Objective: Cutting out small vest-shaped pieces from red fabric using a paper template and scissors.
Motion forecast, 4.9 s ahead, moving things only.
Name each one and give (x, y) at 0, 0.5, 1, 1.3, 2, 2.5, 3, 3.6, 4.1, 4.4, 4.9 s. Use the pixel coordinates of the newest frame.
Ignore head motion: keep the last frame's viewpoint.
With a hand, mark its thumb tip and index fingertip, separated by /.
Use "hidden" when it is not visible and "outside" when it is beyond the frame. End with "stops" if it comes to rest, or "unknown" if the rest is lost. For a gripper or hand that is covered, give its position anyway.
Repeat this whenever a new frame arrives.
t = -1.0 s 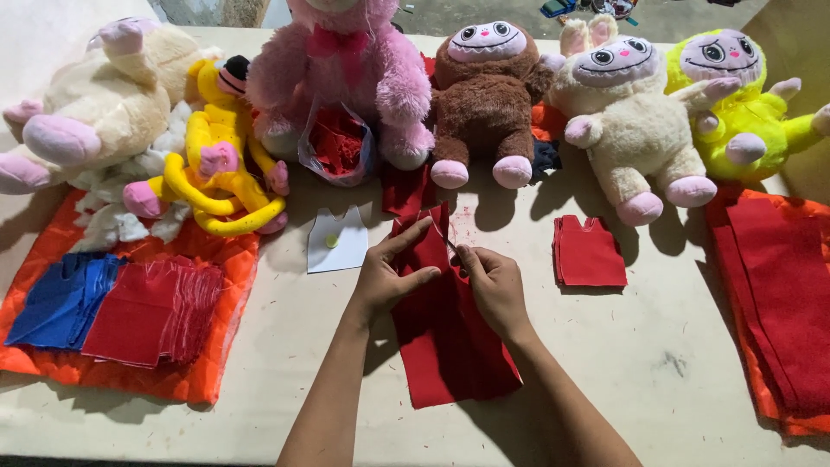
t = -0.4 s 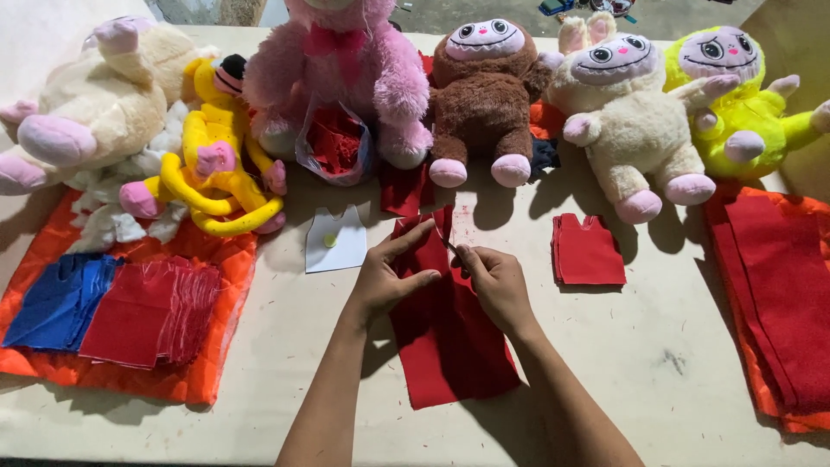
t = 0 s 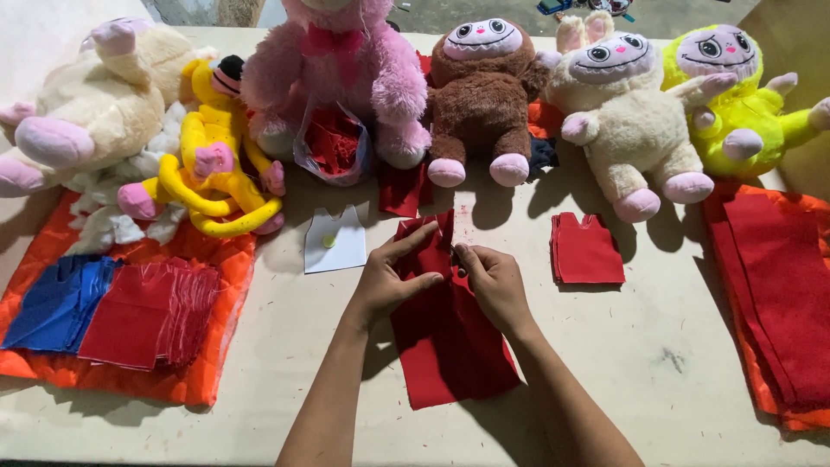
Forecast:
small black snip scissors: (454, 253) (455, 252) (457, 251) (455, 248) (456, 245) (457, 244) (458, 242) (459, 242) (461, 242) (474, 234) (459, 243)
left hand: (447, 283)/(438, 223) (448, 283)/(438, 223) (452, 286)/(439, 219) (455, 287)/(438, 213) (458, 290)/(442, 215) (464, 294)/(449, 217) (462, 295)/(447, 218) (464, 296)/(449, 218) (466, 298)/(450, 220) (451, 283)/(432, 215) (429, 256)/(420, 219)
right hand: (462, 244)/(451, 269) (458, 241)/(450, 271) (464, 243)/(451, 267) (464, 243)/(453, 272) (465, 240)/(451, 269) (465, 240)/(450, 266) (466, 237)/(452, 268) (467, 237)/(459, 271) (469, 237)/(461, 269) (484, 231)/(470, 247) (453, 252)/(454, 229)

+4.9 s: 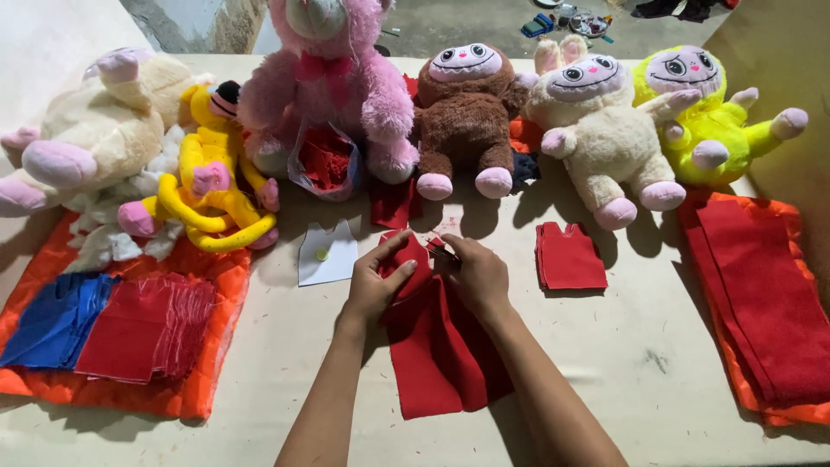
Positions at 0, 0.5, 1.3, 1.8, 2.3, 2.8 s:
small black snip scissors: (447, 253) (397, 178) (463, 236) (460, 257) (467, 243) (447, 257)
small red fabric scrap: (436, 243) (374, 168) hidden hidden hidden hidden
left hand: (419, 266)/(410, 230) (408, 252)/(398, 221) (430, 269)/(413, 222) (418, 263)/(398, 222) (412, 257)/(379, 216) (374, 236)/(374, 237)
right hand: (442, 261)/(443, 240) (386, 184)/(387, 174) (463, 224)/(454, 246) (434, 270)/(442, 274) (465, 241)/(445, 252) (428, 278)/(427, 265)

